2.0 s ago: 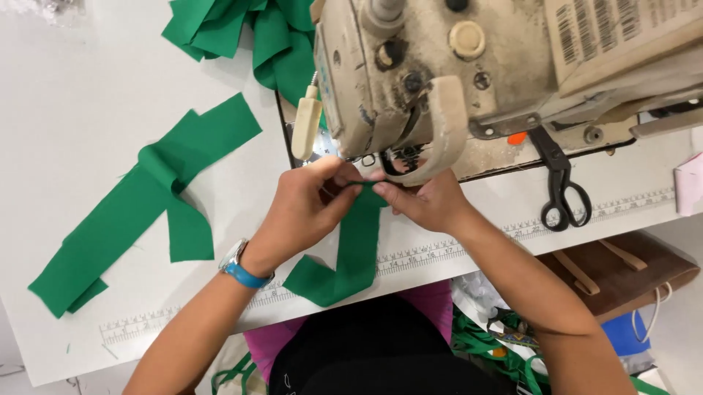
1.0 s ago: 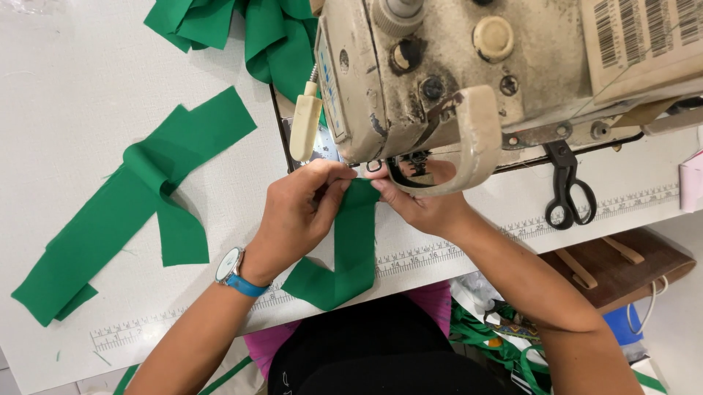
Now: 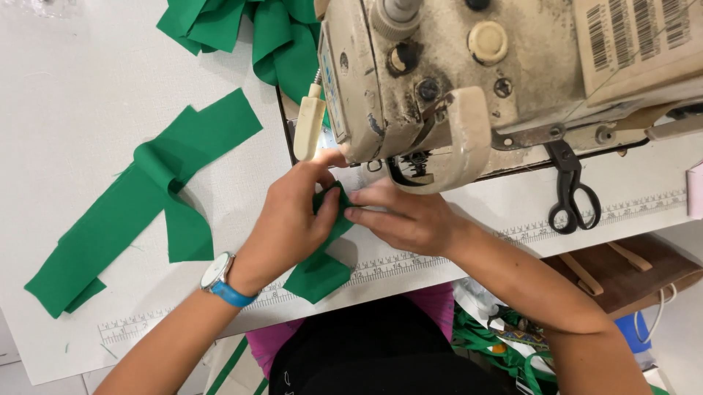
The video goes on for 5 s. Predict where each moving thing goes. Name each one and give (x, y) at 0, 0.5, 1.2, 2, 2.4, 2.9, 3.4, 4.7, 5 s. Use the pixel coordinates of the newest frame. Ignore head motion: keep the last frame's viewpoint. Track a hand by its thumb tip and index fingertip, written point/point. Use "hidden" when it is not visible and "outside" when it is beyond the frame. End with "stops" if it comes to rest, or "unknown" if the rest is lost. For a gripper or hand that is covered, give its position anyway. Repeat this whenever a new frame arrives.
green fabric strip: (322, 267) (320, 270) (308, 247) (291, 242) (287, 238) (274, 246) (248, 42) stops
green fabric strip: (167, 172) (167, 172) (167, 172) (167, 172) (167, 172) (167, 172) (167, 172) (329, 242) (330, 241)
left hand: (332, 186)/(340, 163) (342, 191)/(345, 191) (345, 176)/(348, 163) (332, 171)/(343, 158) (326, 153)/(335, 143) (309, 175)/(282, 149) (98, 50)/(144, 58) (339, 187)/(340, 178) (346, 196)/(343, 188)
right hand: (362, 217)/(347, 217) (353, 223)/(350, 219) (369, 191)/(357, 174) (373, 191)/(357, 175) (372, 186)/(347, 165) (379, 186)/(358, 165) (391, 182)/(378, 160) (370, 194)/(368, 178) (368, 200)/(364, 189)

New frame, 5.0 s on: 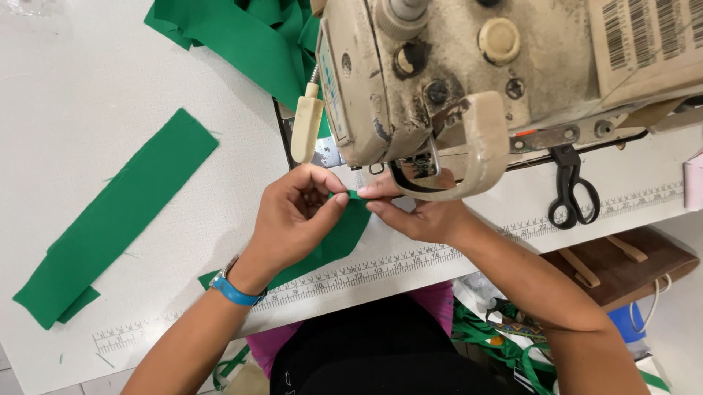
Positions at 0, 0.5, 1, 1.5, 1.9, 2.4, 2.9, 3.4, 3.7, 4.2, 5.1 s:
green fabric strip: (330, 244) (337, 234) (338, 224) (324, 254) (314, 247) (288, 251) (303, 202) (314, 177) (327, 139) (328, 139) (328, 131)
left hand: (344, 197)/(341, 188) (348, 195)/(358, 179) (344, 198)/(351, 191) (341, 204)/(351, 194) (330, 188)/(334, 170) (338, 180)/(342, 167) (338, 184)/(345, 167) (348, 184)/(346, 166) (348, 184)/(349, 159) (326, 203)/(341, 166) (309, 155)/(318, 140)
right hand: (367, 200)/(363, 189) (369, 202)/(363, 182) (375, 197)/(366, 190) (370, 212)/(364, 220) (358, 218)/(346, 214) (351, 212)/(338, 208) (356, 209)/(347, 193) (364, 198)/(349, 176) (367, 195)/(350, 171) (364, 188)/(350, 173) (363, 196)/(341, 165)

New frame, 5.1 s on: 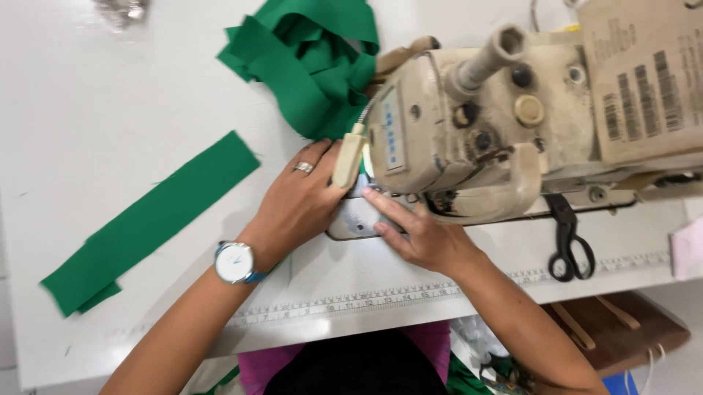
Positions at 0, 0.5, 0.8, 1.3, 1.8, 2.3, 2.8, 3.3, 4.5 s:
green fabric strip: (357, 165) (283, 87) stops
green fabric strip: (154, 219) (154, 219) (154, 219) (142, 233) (182, 190) (357, 268) (359, 258) (361, 252) (314, 281)
right hand: (379, 226)/(363, 195) (381, 226)/(370, 194) (380, 226)/(368, 194) (382, 225)/(373, 194) (378, 225)/(368, 196) (388, 240)/(385, 215) (389, 229)/(382, 204) (386, 217)/(386, 208) (378, 238)/(364, 237)

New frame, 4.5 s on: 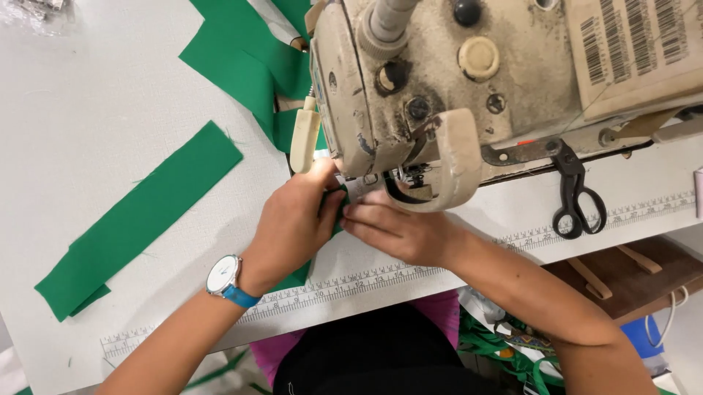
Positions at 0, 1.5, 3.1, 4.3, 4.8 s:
green fabric strip: (297, 272) (324, 140) (225, 82) stops
green fabric strip: (143, 216) (143, 216) (143, 216) (175, 202) (326, 255)
left hand: (337, 192)/(338, 179) (339, 194)/(346, 168) (94, 19)/(24, 9) (182, 167)/(179, 158) (348, 204)/(352, 193)
right hand: (358, 220)/(344, 220) (368, 202)/(359, 191) (389, 187)/(372, 173) (383, 195)/(369, 192) (370, 201)/(361, 183)

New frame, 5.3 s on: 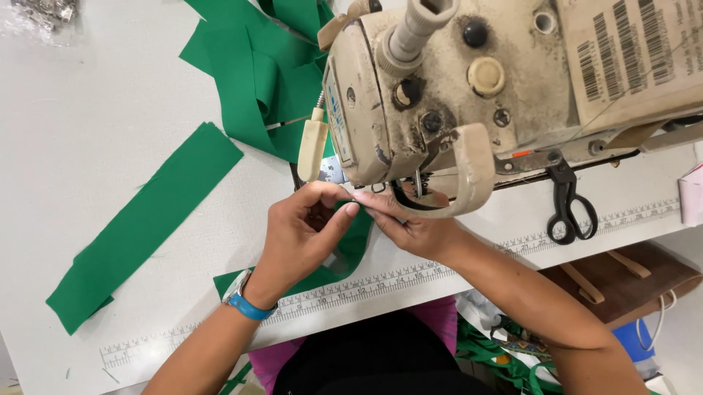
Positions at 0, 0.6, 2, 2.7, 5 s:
green fabric strip: (335, 261) (333, 261) (305, 279) (297, 248) hidden
left hand: (353, 208)/(353, 200) (346, 208)/(351, 193) (337, 201)/(343, 180) (349, 209)/(351, 192) unknown
right hand: (367, 204)/(355, 190) (367, 210)/(361, 190) (364, 228)/(351, 228) (355, 228)/(360, 228) (370, 204)/(357, 180)

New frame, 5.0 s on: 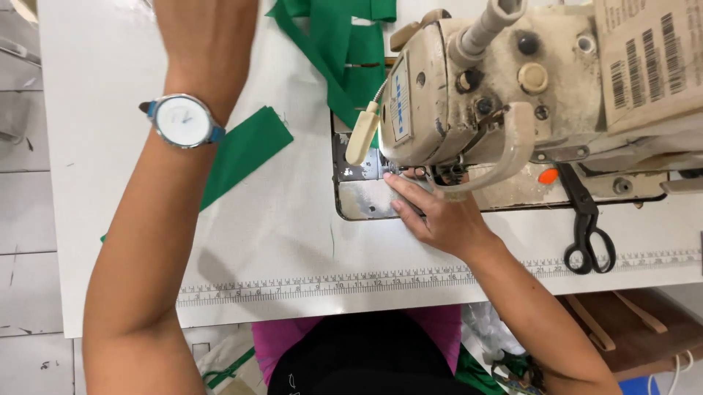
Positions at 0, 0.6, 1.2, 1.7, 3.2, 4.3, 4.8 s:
green fabric strip: (220, 176) (211, 179) (207, 174) (296, 240) (364, 234) (324, 245) (316, 259)
right hand: (396, 201)/(388, 176) (398, 205)/(389, 186) (398, 205)/(388, 187) (398, 213)/(388, 192) (399, 200)/(391, 187) (387, 213)/(375, 209) (378, 222)/(376, 219)

